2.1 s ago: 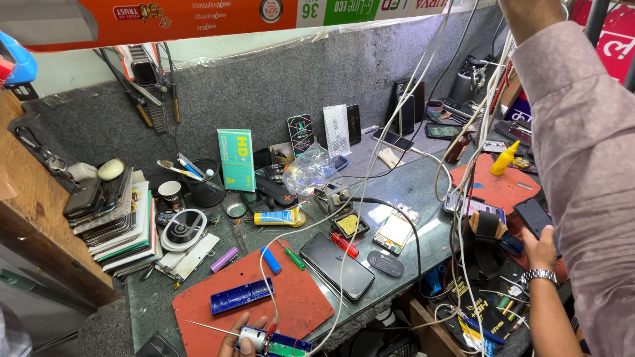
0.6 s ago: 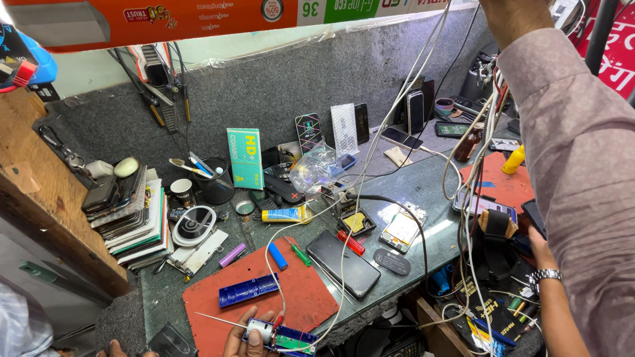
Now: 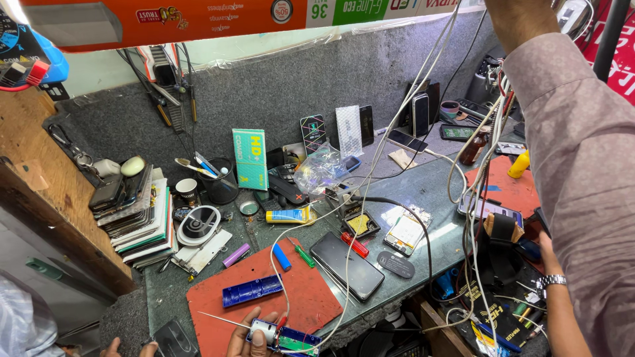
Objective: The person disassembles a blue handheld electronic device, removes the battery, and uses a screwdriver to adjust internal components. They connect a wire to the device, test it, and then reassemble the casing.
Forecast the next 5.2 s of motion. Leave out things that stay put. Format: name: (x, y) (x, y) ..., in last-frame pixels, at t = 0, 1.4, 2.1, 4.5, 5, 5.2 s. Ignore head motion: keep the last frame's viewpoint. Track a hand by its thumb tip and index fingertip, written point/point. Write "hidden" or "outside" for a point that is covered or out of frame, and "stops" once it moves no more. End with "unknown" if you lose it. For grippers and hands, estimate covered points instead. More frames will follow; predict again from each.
blue handheld device with motor and metal shaft: (281, 336) (281, 340) (282, 341) (262, 339) (307, 343) (313, 340)
white test lead with red clip: (272, 250) (272, 250) (272, 250) (256, 258) (287, 260) (302, 249)
white test lead with dark tip: (348, 260) (348, 260) (348, 260) (330, 276) (376, 280) (383, 280)
left hand: (258, 299)/(260, 285) (261, 306)/(259, 289) (259, 309)/(258, 294) (251, 338)/(248, 311) (267, 337)/(268, 309) (254, 340)/(259, 315)
right hand: (531, 178)/(507, 191) (531, 185)/(508, 207) (533, 181)/(509, 203) (435, 262)/(431, 246) (346, 344)/(331, 336) (355, 343)/(339, 337)

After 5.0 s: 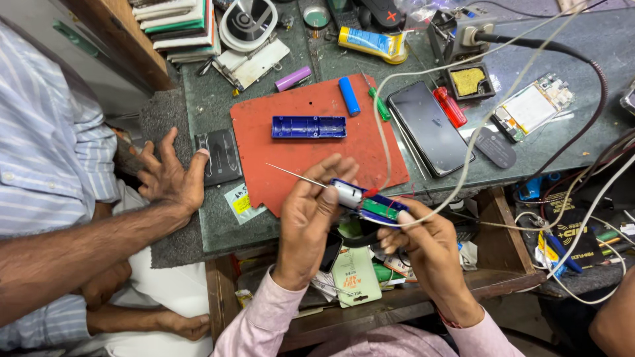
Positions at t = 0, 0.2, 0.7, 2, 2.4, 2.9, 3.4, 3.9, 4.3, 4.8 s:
blue handheld device with motor and metal shaft: (365, 203) (373, 202) (369, 212) (364, 218) (373, 207) (351, 194) (352, 190) stops
white test lead with red clip: (376, 99) (386, 91) (374, 94) (361, 95) (385, 87) (356, 82) (356, 78) (359, 84) stops
white test lead with dark tip: (468, 159) (475, 161) (470, 158) (459, 167) (470, 165) (452, 147) (454, 141) stops
left hand: (326, 187)/(330, 155) (310, 185)/(318, 159) (292, 195)/(287, 169) (294, 194)/(298, 169) (349, 211)/(352, 173) (322, 195)/(321, 169) (341, 164)/(342, 132) (343, 165)/(340, 140) (332, 168)/(331, 146) (329, 170)/(329, 149)
right hand: (406, 216)/(389, 201) (416, 218)/(395, 204) (415, 223)/(393, 211) (409, 230)/(391, 213) (419, 223)/(399, 207) outside outside outside outside outside

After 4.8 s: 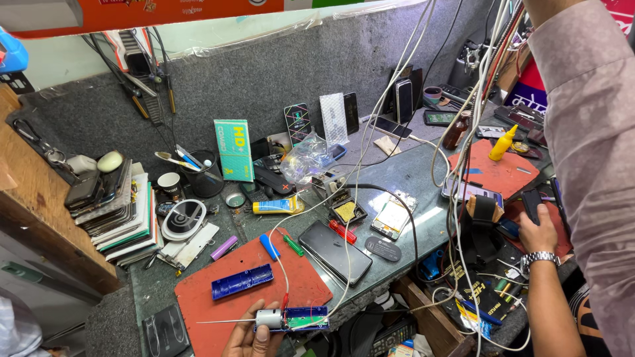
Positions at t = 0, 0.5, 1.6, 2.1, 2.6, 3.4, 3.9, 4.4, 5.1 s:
blue handheld device with motor and metal shaft: (287, 319) (287, 319) (286, 320) (276, 318) (294, 323) (299, 327) (281, 323) (298, 327) (317, 324)
white test lead with red clip: (270, 238) (270, 238) (271, 236) (256, 238) (271, 239) (275, 242) (259, 244) (273, 242) (292, 232)
white test lead with dark tip: (347, 253) (347, 253) (348, 257) (331, 250) (344, 260) (351, 263) (339, 261) (350, 262) (368, 256)
left hand: (266, 306)/(265, 290) (266, 307)/(265, 287) (264, 320)/(261, 296) (255, 332)/(251, 305) (268, 333)/(264, 300) (265, 336)/(266, 321) (254, 334)/(253, 315) (274, 334)/(272, 313) (248, 325)/(256, 315)
right hand: (546, 154)/(516, 170) (540, 156)/(516, 168) (562, 162)/(549, 155) (332, 312)/(335, 298) (324, 341)/(323, 306) (330, 345)/(328, 304) (337, 316)/(359, 247) outside/(326, 298) (329, 344)/(328, 311)

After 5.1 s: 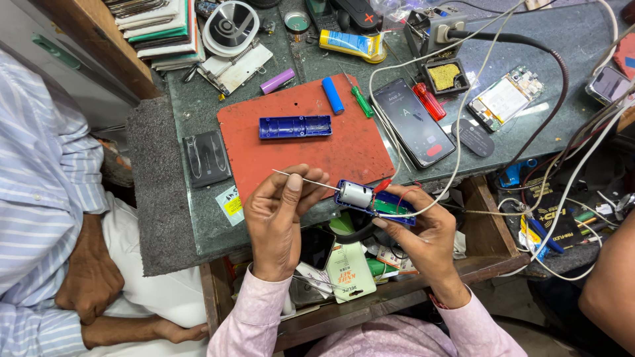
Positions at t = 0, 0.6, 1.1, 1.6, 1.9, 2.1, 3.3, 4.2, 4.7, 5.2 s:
blue handheld device with motor and metal shaft: (374, 201) (376, 201) (376, 200) (378, 203) (378, 202) (378, 201) (386, 196) (365, 194) stops
white test lead with red clip: (372, 82) (373, 84) (377, 84) (377, 86) (379, 85) (379, 82) (381, 78) (369, 74) (377, 88) (383, 89)
white test lead with dark tip: (458, 144) (461, 145) (460, 144) (461, 145) (461, 145) (463, 145) (468, 139) (446, 125) (438, 128) (446, 130)
left hand: (296, 180)/(307, 171) (299, 189)/(306, 161) (290, 202)/(288, 176) (305, 183)/(308, 189) (302, 202)/(297, 179) (309, 202)/(311, 165) (348, 200)/(345, 167) (352, 206)/(347, 173) (358, 212)/(354, 177) (362, 214)/(358, 178)
right hand: (378, 223)/(387, 190) (381, 222)/(391, 190) (382, 222)/(392, 192) (384, 222)/(393, 192) (384, 222)/(393, 192) (387, 221)/(395, 190) (391, 216)/(402, 188) (394, 202)/(401, 167) (385, 205)/(385, 187) (387, 203)/(386, 190)

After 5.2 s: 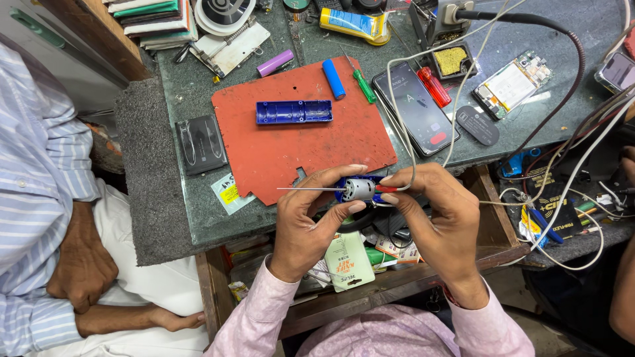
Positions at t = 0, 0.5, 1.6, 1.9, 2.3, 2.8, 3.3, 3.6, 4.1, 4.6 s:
blue handheld device with motor and metal shaft: (364, 189) (364, 192) (352, 192) (352, 192) (351, 191) (351, 192) (351, 197) (320, 205) (302, 197) (306, 161)
green-handled screwdriver: (363, 84) (363, 84) (363, 84) (363, 84) (363, 84) (363, 84) (363, 84) (363, 84) (360, 74) (422, 107)
white test lead with red clip: (389, 74) (397, 75) (394, 129) (393, 129) (391, 126) (384, 127) (397, 132) (403, 174) stops
white test lead with dark tip: (454, 119) (450, 123) (455, 134) (458, 132) (459, 129) (452, 131) (482, 138) (507, 150) (508, 137) (508, 137)
left hand: (363, 205)/(359, 169) (360, 206)/(356, 170) (353, 201)/(342, 171) (354, 203)/(341, 172) (352, 200)/(341, 171) (352, 202)/(340, 173) (335, 189)/(333, 162) (286, 170)/(316, 148) (321, 176)/(310, 160) (322, 174)/(305, 144)
right hand: (389, 195)/(389, 182) (392, 197)/(393, 189) (380, 207)/(375, 194) (384, 201)/(377, 192) (378, 206)/(370, 189) (370, 205)/(375, 192) (413, 207)/(420, 193) (467, 236)/(443, 212) (361, 81)/(372, 70) (419, 109)/(438, 96)

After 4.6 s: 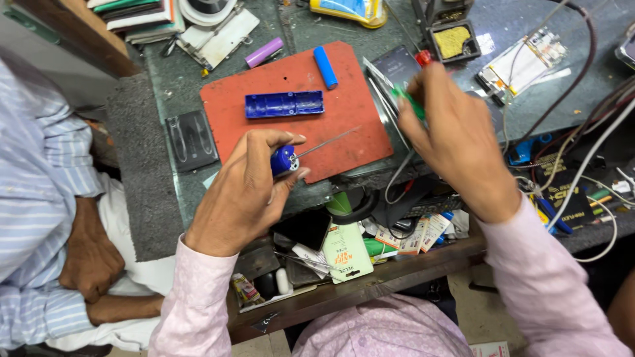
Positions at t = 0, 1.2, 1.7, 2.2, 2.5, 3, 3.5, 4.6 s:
blue handheld device with motor and metal shaft: (283, 161) (304, 140) (304, 142) (296, 144) (299, 139) (300, 131) (306, 132) (300, 134)
green-handled screwdriver: (405, 99) (363, 131) (358, 134) (359, 132) (354, 134) (356, 121) (356, 115) (362, 112)
left hand: (300, 174)/(280, 144) (317, 159)/(314, 121) (315, 158)/(310, 121) (313, 157)/(309, 122) (312, 152)/(309, 119) (312, 132)/(312, 111) (320, 142)/(314, 106) (317, 147)/(307, 114)
right hand: (401, 102)/(420, 88) (366, 128)/(367, 128) (361, 129)/(363, 132) (359, 138)/(356, 125) (351, 131)/(360, 130) (352, 124)/(355, 120) (359, 117)/(360, 113) (352, 122)/(358, 112)

